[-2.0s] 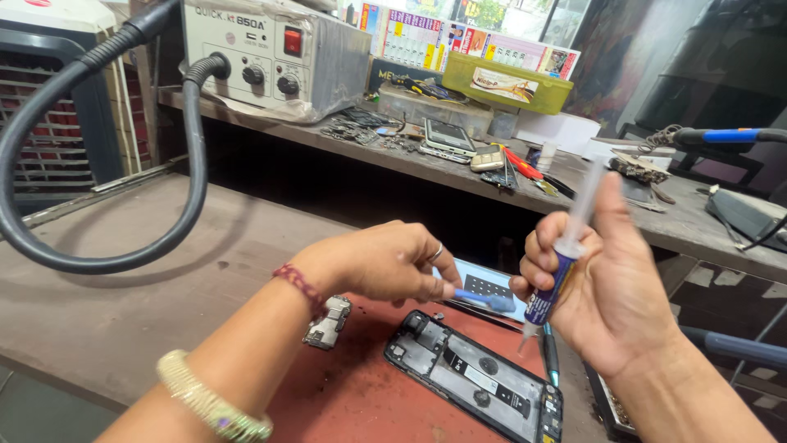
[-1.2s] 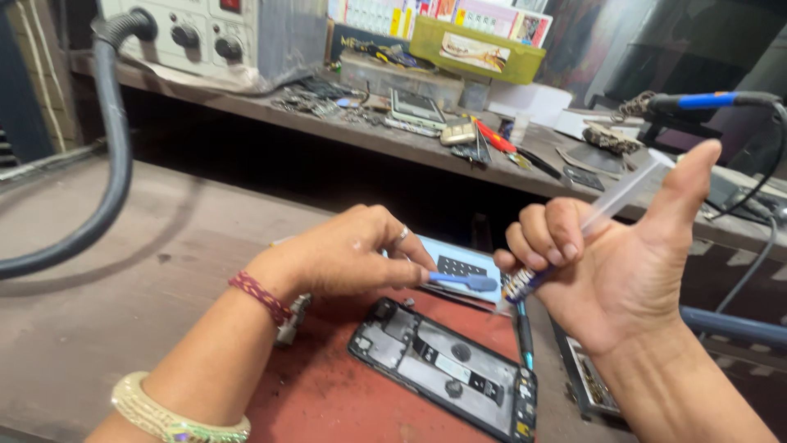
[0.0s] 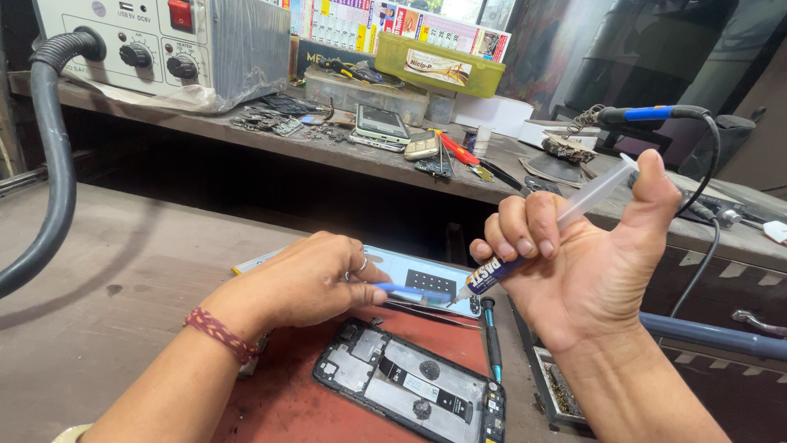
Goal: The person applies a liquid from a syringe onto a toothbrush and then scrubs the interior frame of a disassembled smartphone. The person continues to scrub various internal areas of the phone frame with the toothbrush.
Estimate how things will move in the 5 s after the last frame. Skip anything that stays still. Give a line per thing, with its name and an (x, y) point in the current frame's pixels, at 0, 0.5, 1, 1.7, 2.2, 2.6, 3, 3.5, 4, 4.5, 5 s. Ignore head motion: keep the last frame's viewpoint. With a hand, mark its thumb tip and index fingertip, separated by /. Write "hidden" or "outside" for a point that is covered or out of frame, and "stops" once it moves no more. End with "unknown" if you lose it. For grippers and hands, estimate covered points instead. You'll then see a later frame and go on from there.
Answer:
paste syringe with blue label: (544, 229) (529, 236) (527, 243) (530, 246) (527, 240) (527, 240) (552, 135) (495, 97) (486, 136) (484, 172) (474, 172)
blue toothbrush: (371, 285) (372, 306) (373, 308) (371, 305) (373, 304) (375, 301) (373, 249) (370, 237) (373, 234) (370, 233) (378, 236)
left hand: (383, 297)/(388, 281) (384, 309)/(390, 299) (387, 308)/(388, 301) (380, 305)/(387, 296) (385, 306)/(386, 295) (379, 301)/(389, 289) (381, 239)/(383, 242) (373, 230)/(375, 226) (380, 224)/(378, 225) (377, 225)/(376, 225) (382, 228)/(387, 227)
right hand: (675, 160)/(570, 250) (657, 164)/(547, 247) (636, 173)/(551, 257) (641, 175)/(553, 262) (640, 176)/(541, 257) (631, 162)/(533, 253) (533, 142)/(542, 92) (472, 113)/(475, 79) (467, 117)/(476, 109) (473, 165)/(483, 161) (465, 168)/(469, 159)

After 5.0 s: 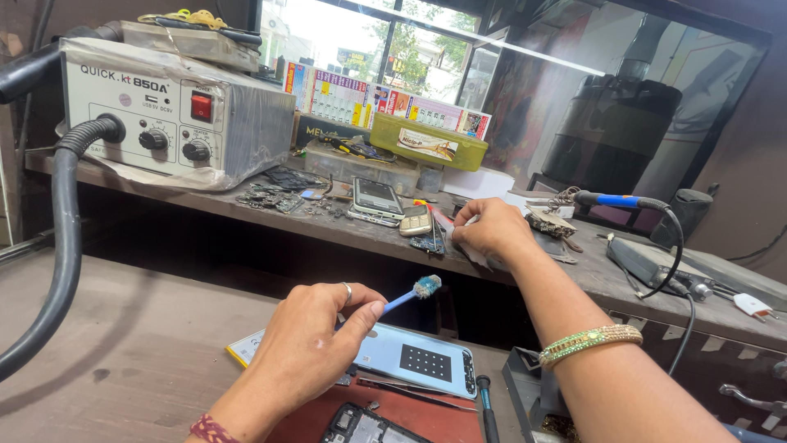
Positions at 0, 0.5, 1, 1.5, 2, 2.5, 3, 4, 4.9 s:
blue toothbrush: (375, 311) (376, 310) (375, 315) (378, 312) (399, 346) (454, 346) (450, 364) (453, 373) (426, 345)
black disassembled smartphone frame: (373, 428) (373, 428) (373, 428) (373, 428) (373, 428) outside outside outside outside
left hand: (380, 304)/(384, 302) (379, 304)/(380, 299) (383, 306)/(383, 304) (381, 314)/(383, 302) (398, 316)/(398, 307) outside/(445, 424) outside/(439, 422) (361, 389)/(383, 384) (354, 388)/(352, 386)
right hand: (456, 239)/(460, 231) (457, 240)/(462, 227) (460, 231)/(467, 222) (439, 283)/(455, 285) (400, 363)/(394, 372) (465, 376)/(449, 362) (459, 373)/(442, 376) (464, 372)/(455, 404) (435, 345)/(435, 376)

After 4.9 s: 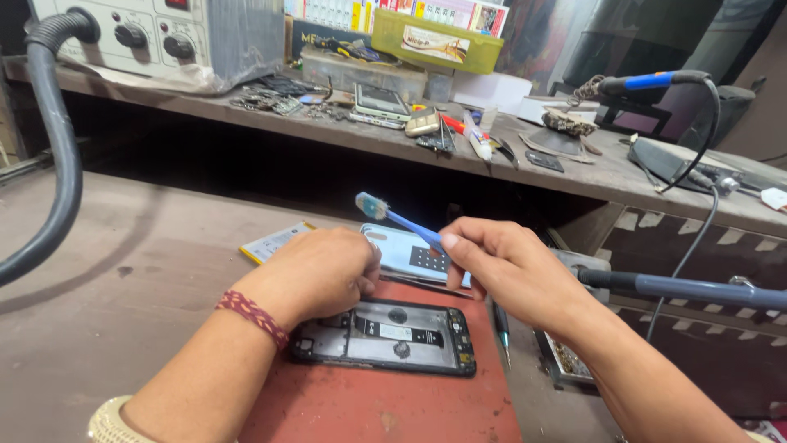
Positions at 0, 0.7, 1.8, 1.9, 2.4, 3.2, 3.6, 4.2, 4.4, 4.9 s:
blue toothbrush: (435, 241) (436, 244) (420, 249) (420, 250) (420, 250) (440, 244) (450, 248) (494, 294) (505, 325) (514, 328)
left hand: (364, 288)/(362, 286) (339, 283)/(350, 286) (293, 275)/(299, 269) (295, 281)/(305, 272) (291, 276)/(297, 270) (346, 346)/(356, 276) (378, 376)/(386, 303) (394, 385)/(405, 293) (393, 382)/(419, 292) (395, 382)/(411, 308)
right hand: (444, 240)/(444, 271) (447, 240)/(432, 263) (433, 248)/(422, 273) (433, 248)/(422, 274) (432, 249)/(422, 273) (449, 245)/(440, 267) (456, 246)/(465, 269) (500, 304)/(507, 309) (513, 341)/(516, 330) (518, 339)/(516, 318)

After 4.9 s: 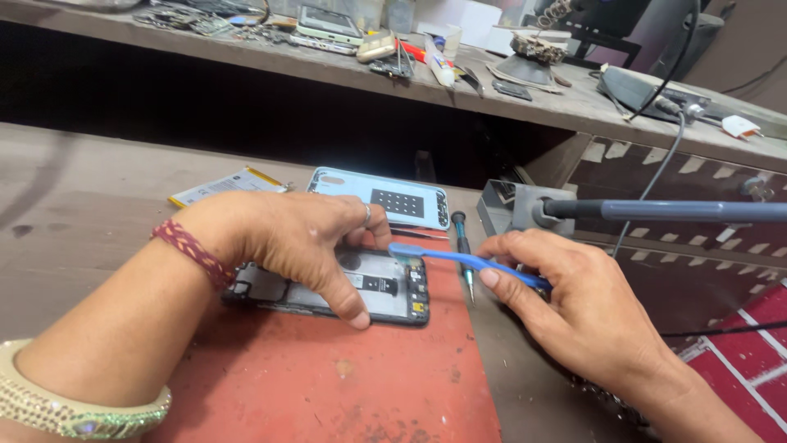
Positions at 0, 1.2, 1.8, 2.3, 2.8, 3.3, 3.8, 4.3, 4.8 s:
blue toothbrush: (480, 263) (492, 282) (497, 276) (500, 282) (500, 288) (497, 291) (495, 288) (492, 287) (488, 283)
right hand: (483, 274)/(482, 254) (500, 294)/(499, 278) (501, 288)/(503, 270) (503, 293)/(507, 278) (499, 299)/(502, 285) (499, 303)/(501, 291) (503, 302)/(501, 283) (499, 301)/(505, 286) (496, 301)/(500, 287)

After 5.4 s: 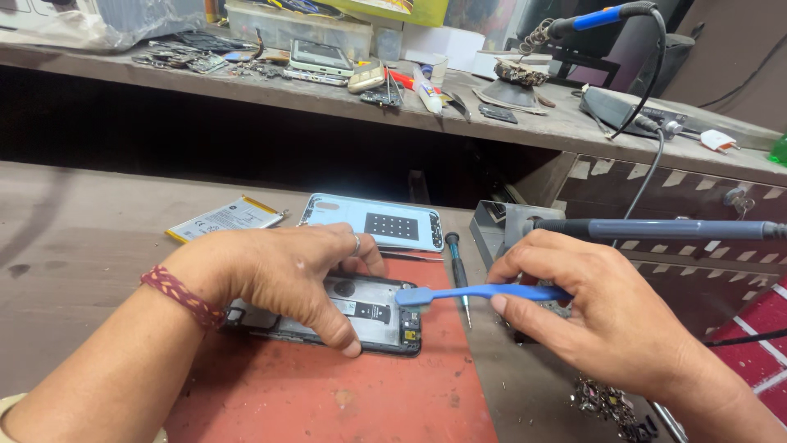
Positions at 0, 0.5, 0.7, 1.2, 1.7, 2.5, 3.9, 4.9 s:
blue toothbrush: (497, 290) (498, 306) (501, 303) (500, 302) (505, 284) (502, 312) (490, 316) (500, 299)
right hand: (502, 305)/(500, 286) (502, 323)/(491, 307) (500, 322)/(490, 303) (506, 320)/(497, 301) (505, 300)/(507, 281) (491, 329)/(479, 311) (490, 333)/(481, 320) (483, 318)/(479, 299)

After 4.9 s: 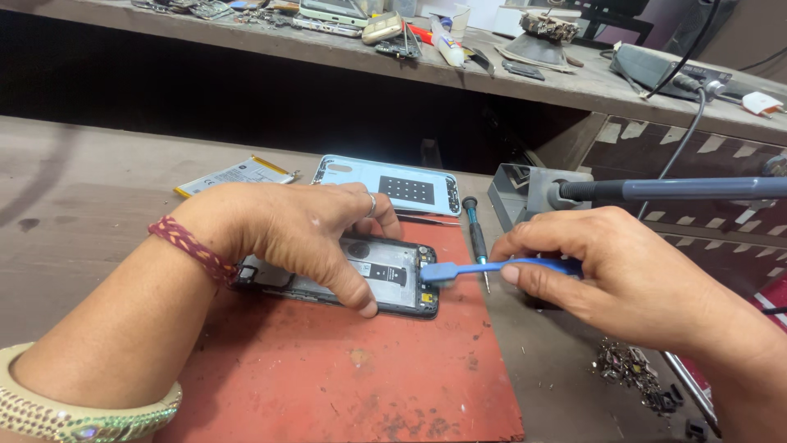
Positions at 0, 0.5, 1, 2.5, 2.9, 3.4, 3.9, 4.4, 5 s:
blue toothbrush: (519, 263) (506, 280) (513, 266) (539, 261) (534, 283) (529, 272) (530, 270) (547, 255) (521, 283)
right hand: (501, 282)/(496, 264) (490, 296)/(480, 284) (499, 291)/(494, 272) (489, 276)/(497, 278) (480, 295)/(469, 288) (483, 287)/(468, 276) (478, 288)/(465, 282) (497, 267)/(489, 259) (476, 297)/(462, 293)

